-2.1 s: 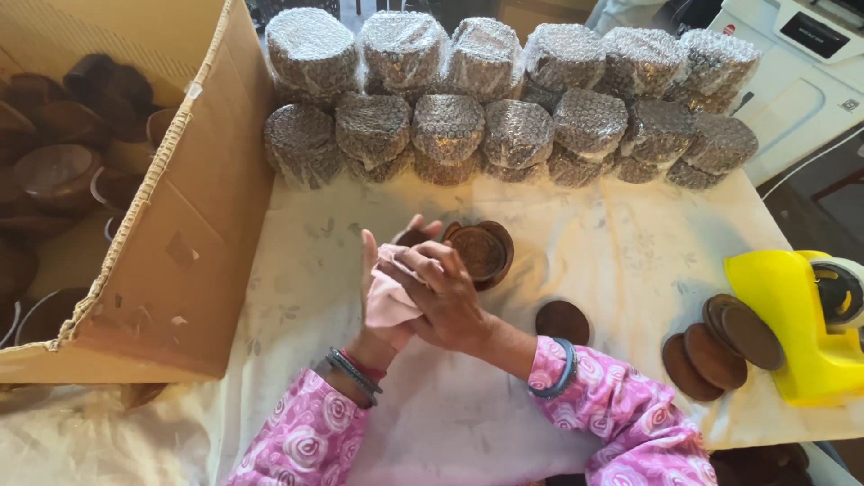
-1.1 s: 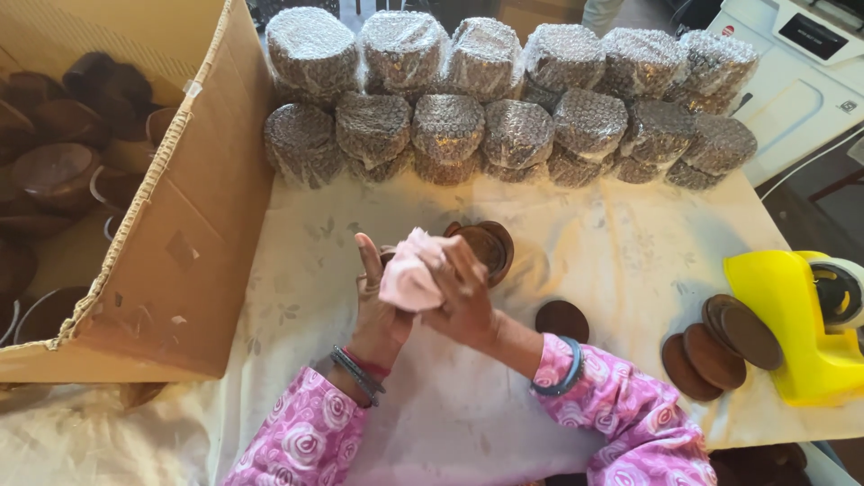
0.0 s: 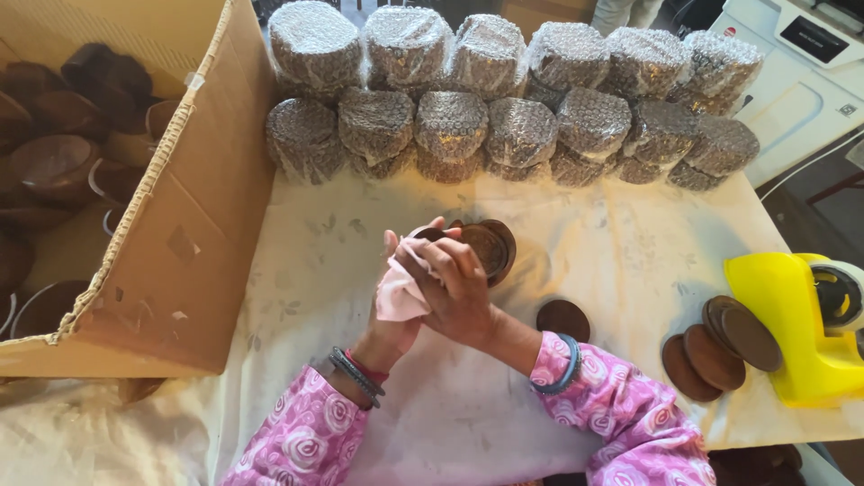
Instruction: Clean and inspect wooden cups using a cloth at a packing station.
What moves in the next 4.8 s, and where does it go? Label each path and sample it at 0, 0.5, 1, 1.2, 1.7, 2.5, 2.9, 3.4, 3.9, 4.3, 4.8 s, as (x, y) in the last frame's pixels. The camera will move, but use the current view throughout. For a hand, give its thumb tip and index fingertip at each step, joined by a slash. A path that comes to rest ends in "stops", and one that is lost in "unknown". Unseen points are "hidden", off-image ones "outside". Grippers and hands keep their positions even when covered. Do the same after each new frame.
pink cloth: (401, 285) (430, 254) (430, 276) (450, 245) (438, 245) (459, 230) (398, 277) (395, 276) (404, 265) (414, 257) (415, 255)
round wooden coaster: (425, 250) (417, 254) (395, 245) (418, 232) (408, 254) (418, 258) (416, 256) (413, 253) stops
left hand: (385, 236)/(438, 221) (401, 249)/(425, 231) (359, 233)/(384, 220) (385, 235)/(401, 224) (382, 227)/(419, 223) (383, 233)/(421, 223) (367, 228)/(412, 212) (382, 240)/(410, 223) (394, 248)/(424, 235) (382, 231)/(415, 216) (402, 239)/(433, 249)
right hand: (404, 293)/(398, 250) (430, 265)/(433, 212) (418, 262)/(416, 251) (448, 234)/(450, 213) (440, 245)/(435, 205) (470, 235)/(468, 192) (411, 295)/(392, 241) (402, 287)/(410, 258) (412, 282)/(415, 245) (425, 270)/(420, 241) (411, 274)/(409, 238)

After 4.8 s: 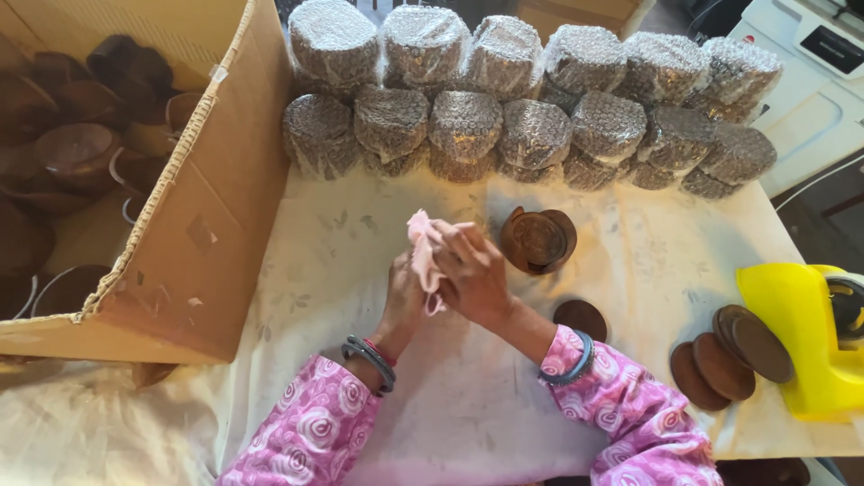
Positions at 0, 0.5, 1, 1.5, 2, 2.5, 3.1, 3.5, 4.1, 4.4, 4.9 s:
pink cloth: (425, 254) (439, 251) (458, 238) (425, 268) (419, 267) (407, 287) (433, 260) (408, 296) (396, 290) (401, 296) (442, 251)
round wooden coaster: (421, 247) (421, 240) (436, 237) (401, 241) (412, 244) (424, 248) (416, 251) (411, 252) (404, 253) (411, 248) (423, 241)
left hand: (413, 239)/(442, 249) (403, 235)/(421, 224) (416, 237)/(426, 227) (379, 230)/(408, 226) (393, 235)/(440, 230) (386, 231)/(431, 215) (390, 234)/(434, 231) (386, 230)/(417, 223) (367, 226)/(408, 217) (371, 230)/(419, 228) (430, 244)/(430, 227)
right hand: (421, 273)/(421, 237) (442, 247)/(441, 225) (463, 232)/(460, 221) (431, 277)/(439, 237) (420, 278)/(417, 232) (415, 296)/(410, 249) (436, 261)/(442, 225) (423, 298)/(408, 253) (410, 304)/(394, 250) (401, 307)/(390, 262) (447, 256)/(439, 221)

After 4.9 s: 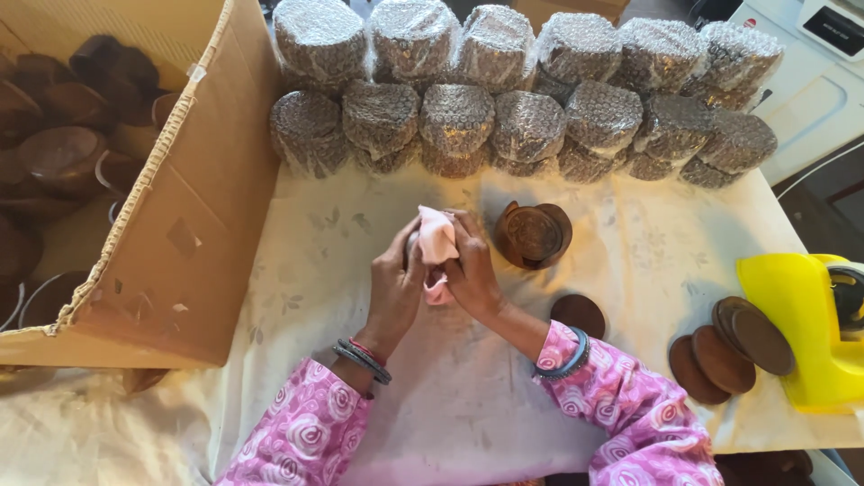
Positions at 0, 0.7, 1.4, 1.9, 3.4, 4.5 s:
pink cloth: (436, 246) (464, 233) (452, 245) (427, 322) (438, 325) (438, 325)
round wooden coaster: (418, 235) (433, 225) (429, 226) (403, 202) (536, 233) (536, 233)
round wooden coaster: (576, 319) (576, 319) (576, 319) (576, 319) (576, 319) (379, 242)
left hand: (424, 239)/(424, 221) (423, 238)/(423, 224) (398, 224)/(404, 220) (380, 218)/(383, 214) (461, 265)/(464, 260) (346, 215)/(403, 198)
right hand: (441, 250)/(433, 215) (458, 216)/(457, 206) (448, 228)/(446, 219) (427, 318)/(416, 280) (584, 280)/(599, 264) (421, 283)/(435, 240)

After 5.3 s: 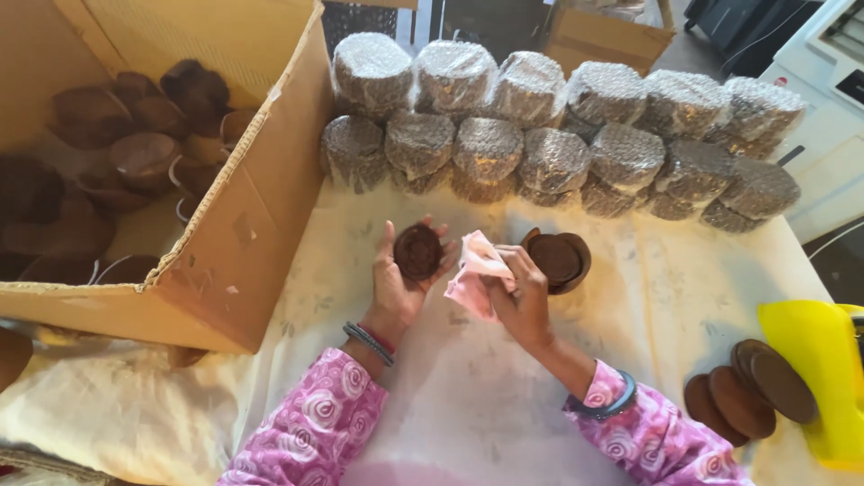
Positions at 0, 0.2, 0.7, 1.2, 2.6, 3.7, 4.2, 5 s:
pink cloth: (477, 273) (455, 271) (450, 282) (457, 255) (480, 268) (518, 261) (481, 270) (489, 268)
round wooden coaster: (417, 252) (426, 253) (450, 253) hidden (467, 259) (494, 239) hidden hidden
left hand: (388, 225)/(430, 221) (429, 230)/(469, 232) (428, 235)/(467, 233) (444, 232)/(476, 236) (455, 225)/(488, 233) (478, 238)/(490, 239) (470, 227)/(506, 245) (473, 236)/(510, 252)
right hand: (484, 281)/(478, 258) (479, 286)/(472, 245) (461, 302)/(448, 266) (464, 287)/(458, 243) (480, 276)/(475, 256) (518, 254)/(516, 241) (485, 293)/(482, 245) (496, 279)/(497, 232)

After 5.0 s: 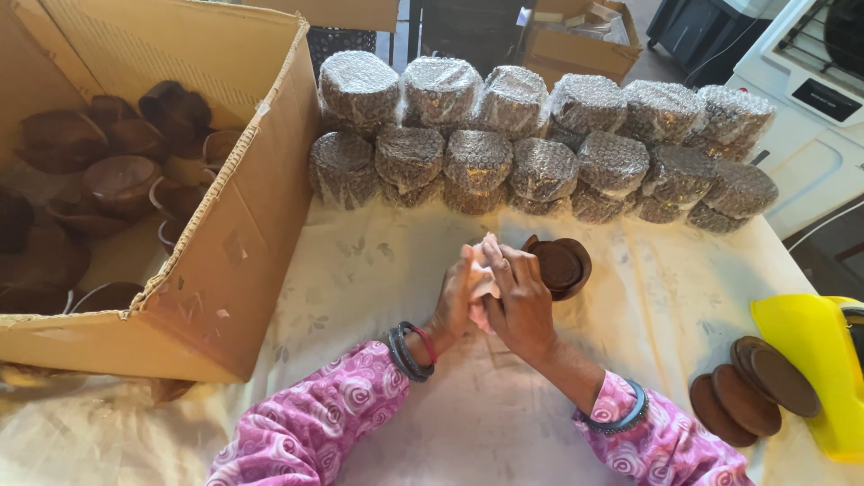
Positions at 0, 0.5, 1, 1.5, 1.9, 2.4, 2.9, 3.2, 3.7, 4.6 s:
pink cloth: (482, 281) (474, 286) (489, 290) (474, 300) (464, 298) (467, 304) (454, 307) (479, 288) (473, 284) (502, 278)
round wooden coaster: hidden hidden (475, 263) hidden hidden hidden hidden (471, 265) (469, 260) (480, 281)
left hand: (465, 248)/(502, 263) (458, 247)/(497, 248) (477, 260)/(476, 229) (470, 273)/(481, 271) (462, 263)/(479, 271) (473, 263)/(490, 280) (472, 257)/(487, 268) (467, 250)/(484, 262) (454, 249)/(473, 250) (463, 246)/(498, 253)
right hand: (491, 292)/(490, 243) (477, 306)/(471, 263) (491, 288)/(488, 255) (487, 304)/(484, 288) (466, 316)/(464, 271) (463, 320)/(457, 283) (458, 325)/(444, 286) (476, 305)/(473, 265) (476, 308)/(475, 258) (501, 282)/(504, 248)

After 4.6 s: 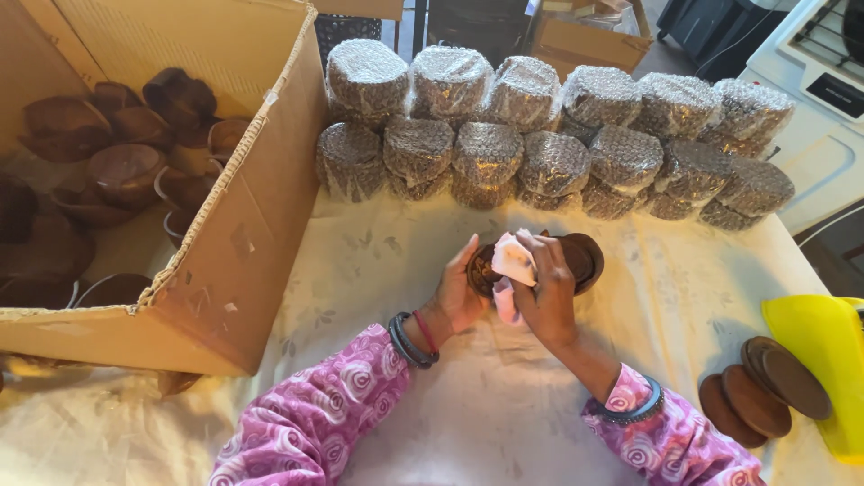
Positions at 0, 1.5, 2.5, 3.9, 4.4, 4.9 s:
pink cloth: (512, 267) (522, 344) (569, 385) stops
round wooden coaster: (489, 270) (485, 266) (559, 243) (559, 254) (505, 265) (493, 279)
wooden cup-shaped coaster holder: (575, 263) (575, 263) (575, 263) (556, 259) (504, 270) (496, 287)
left hand: (472, 235)/(507, 242) (468, 236)/(488, 238) (499, 254)/(520, 270) (505, 261)/(521, 268) (492, 252)/(488, 231) (486, 256)/(481, 237)
right hand: (511, 270)/(516, 236) (526, 342)/(512, 310) (572, 232)/(565, 213) (539, 295)/(551, 227) (501, 304)/(512, 229) (489, 325)/(496, 248)

